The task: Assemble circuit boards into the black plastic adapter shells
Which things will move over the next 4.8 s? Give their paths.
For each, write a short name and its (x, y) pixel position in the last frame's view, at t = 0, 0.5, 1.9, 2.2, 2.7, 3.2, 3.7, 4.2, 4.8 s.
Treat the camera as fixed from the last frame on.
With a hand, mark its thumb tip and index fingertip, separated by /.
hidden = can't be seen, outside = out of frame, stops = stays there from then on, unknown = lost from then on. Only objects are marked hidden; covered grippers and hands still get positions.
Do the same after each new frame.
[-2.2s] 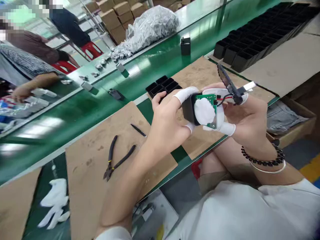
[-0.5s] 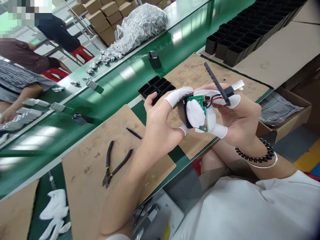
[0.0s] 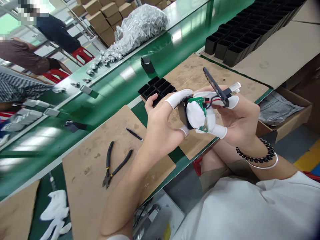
black plastic adapter shell: (185, 113) (185, 113) (189, 117) (194, 108) (198, 118) (197, 123) (201, 115) (195, 120) (195, 119)
green circuit board with wired plug cover: (197, 114) (195, 113) (190, 111) (194, 104) (198, 114) hidden hidden hidden hidden
left hand: (192, 119)/(192, 96) (189, 119)/(191, 96) (193, 122)/(189, 108) (198, 124)/(189, 108) (186, 114)/(187, 102) (196, 122)/(201, 116) (183, 114)/(184, 100) (208, 126)/(192, 110) (207, 124)/(191, 111)
right hand: (193, 130)/(200, 111) (194, 126)/(197, 107) (194, 119)/(191, 116) (199, 113)/(194, 105) (201, 123)/(195, 118) (198, 128)/(197, 118) (201, 120)/(198, 115) (196, 112)/(191, 114) (197, 113)/(193, 114)

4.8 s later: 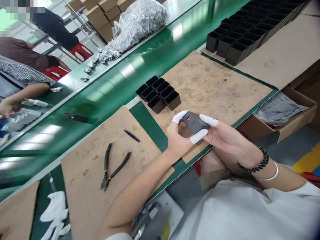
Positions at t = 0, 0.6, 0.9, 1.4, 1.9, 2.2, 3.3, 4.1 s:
black plastic adapter shell: (194, 123) (199, 131) (190, 137) (189, 119) (197, 114) (197, 112) (157, 64) (85, 87)
green circuit board with wired plug cover: hidden (210, 135) (192, 133) (190, 108) hidden hidden (154, 63) (84, 98)
left hand: (207, 129)/(190, 114) (210, 147)/(204, 127) (186, 157)/(206, 147) (207, 126)/(193, 119) (202, 124)/(189, 118) (195, 119)/(189, 118) (207, 138)/(198, 140) (195, 119)/(183, 107)
right hand: (197, 116)/(192, 116) (203, 121)/(200, 122) (212, 129)/(195, 126) (196, 124)/(203, 102) (200, 110)/(192, 109) (198, 112)/(196, 105) (157, 68)/(157, 54) (83, 146)/(69, 144)

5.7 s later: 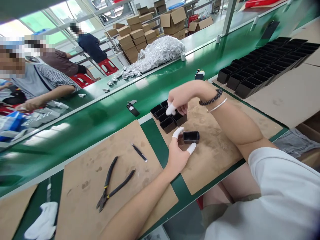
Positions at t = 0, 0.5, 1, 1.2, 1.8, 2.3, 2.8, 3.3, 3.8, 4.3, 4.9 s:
black plastic adapter shell: (191, 137) (199, 138) (198, 138) (198, 141) (193, 142) (193, 141) (194, 142) (196, 143) (197, 141) (199, 144) (198, 145)
green circuit board with wired plug cover: (199, 75) (193, 79) (208, 94) (222, 107) (221, 136) (223, 133) (227, 129) (225, 133) (224, 130) (215, 154) (214, 156)
left hand: (194, 143)/(184, 128) (189, 142)/(185, 127) (209, 158)/(208, 139) (205, 153)/(202, 145) (198, 148)/(194, 144) (201, 149)/(193, 135) (203, 152)/(195, 133) (205, 155)/(196, 132) (208, 155)/(197, 131) (212, 162)/(205, 131) (211, 163)/(207, 132)
right hand: (168, 115)/(177, 113) (190, 82)/(191, 83) unknown

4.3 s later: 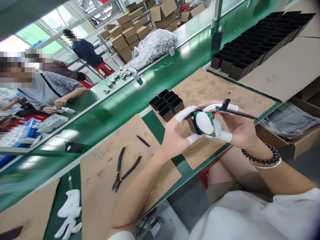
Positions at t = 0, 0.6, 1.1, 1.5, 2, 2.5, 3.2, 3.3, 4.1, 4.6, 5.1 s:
black plastic adapter shell: (194, 123) (193, 124) (193, 124) (194, 125) (193, 125) (193, 127) (200, 134) (199, 131) (198, 131) (211, 117) (200, 125)
green circuit board with wired plug cover: (205, 123) (204, 124) (204, 123) (202, 124) (202, 124) (202, 128) (199, 128) (201, 128) (201, 127) (214, 112) (200, 121)
left hand: (206, 134)/(197, 108) (205, 136)/(199, 108) (203, 135)/(200, 107) (203, 134)/(199, 108) (202, 134)/(198, 109) (205, 137)/(201, 112) (204, 144)/(201, 122) (206, 143)/(199, 120) (203, 138)/(197, 124) (187, 126)/(185, 117) (190, 129)/(189, 118)
right hand: (205, 133)/(205, 111) (205, 138)/(204, 113) (204, 136)/(202, 113) (203, 133)/(202, 111) (202, 134)/(199, 111) (204, 135)/(201, 118) (211, 120)/(209, 105) (212, 115)/(209, 112) (200, 131)/(197, 121) (212, 126)/(206, 117) (203, 130)/(194, 124)

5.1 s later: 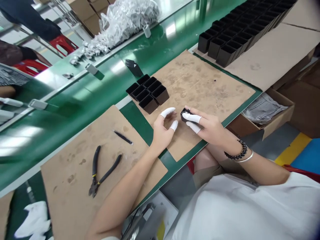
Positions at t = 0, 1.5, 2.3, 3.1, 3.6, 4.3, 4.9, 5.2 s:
black plastic adapter shell: (186, 116) (189, 125) (190, 124) (193, 124) (199, 119) (190, 122) (193, 135) (191, 137)
green circuit board with wired plug cover: (186, 112) (188, 122) (189, 122) hidden hidden hidden (201, 134) (200, 139)
left hand: (176, 121)/(175, 108) (191, 128)/(190, 119) (189, 127)/(190, 119) (172, 121)/(174, 106) (187, 126)/(184, 105) (193, 132)/(181, 108) (197, 153)/(200, 125) (191, 149)/(199, 127)
right hand: (190, 122)/(180, 115) (192, 123)/(184, 126) (191, 129)/(184, 126) (192, 129)/(187, 124) (198, 117)/(198, 109) (192, 120)/(184, 117) (199, 124)/(203, 125) (199, 130)/(201, 123)

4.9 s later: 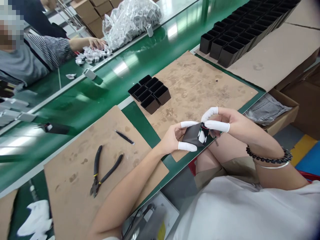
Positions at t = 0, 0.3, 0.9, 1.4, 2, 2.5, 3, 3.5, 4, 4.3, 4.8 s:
black plastic adapter shell: (194, 135) (192, 138) (185, 130) (177, 119) (178, 118) (185, 125) (190, 129) (194, 134) (194, 128) stops
green circuit board with wired plug cover: (202, 135) (202, 139) (191, 126) (185, 115) (184, 116) (196, 123) (201, 127) (205, 134) (203, 128) (200, 122) (203, 125)
left hand: (198, 153)/(201, 126) (192, 150)/(201, 127) (184, 140)/(194, 125) (191, 128)/(176, 110) (190, 127)/(174, 110) (194, 134)/(187, 116) (196, 137)/(192, 120) (202, 146)/(197, 124) (202, 140)/(194, 119) (198, 135)/(192, 118) (200, 135)/(192, 118)
right hand: (200, 125)/(204, 126) (200, 131)/(202, 123) (197, 128)/(192, 115) (191, 127)/(186, 115) (192, 121)/(190, 111) (198, 130)/(197, 130) (200, 134)/(202, 137) (205, 142)/(204, 134) (207, 141)/(201, 129) (209, 127)/(214, 115) (203, 123)/(203, 115)

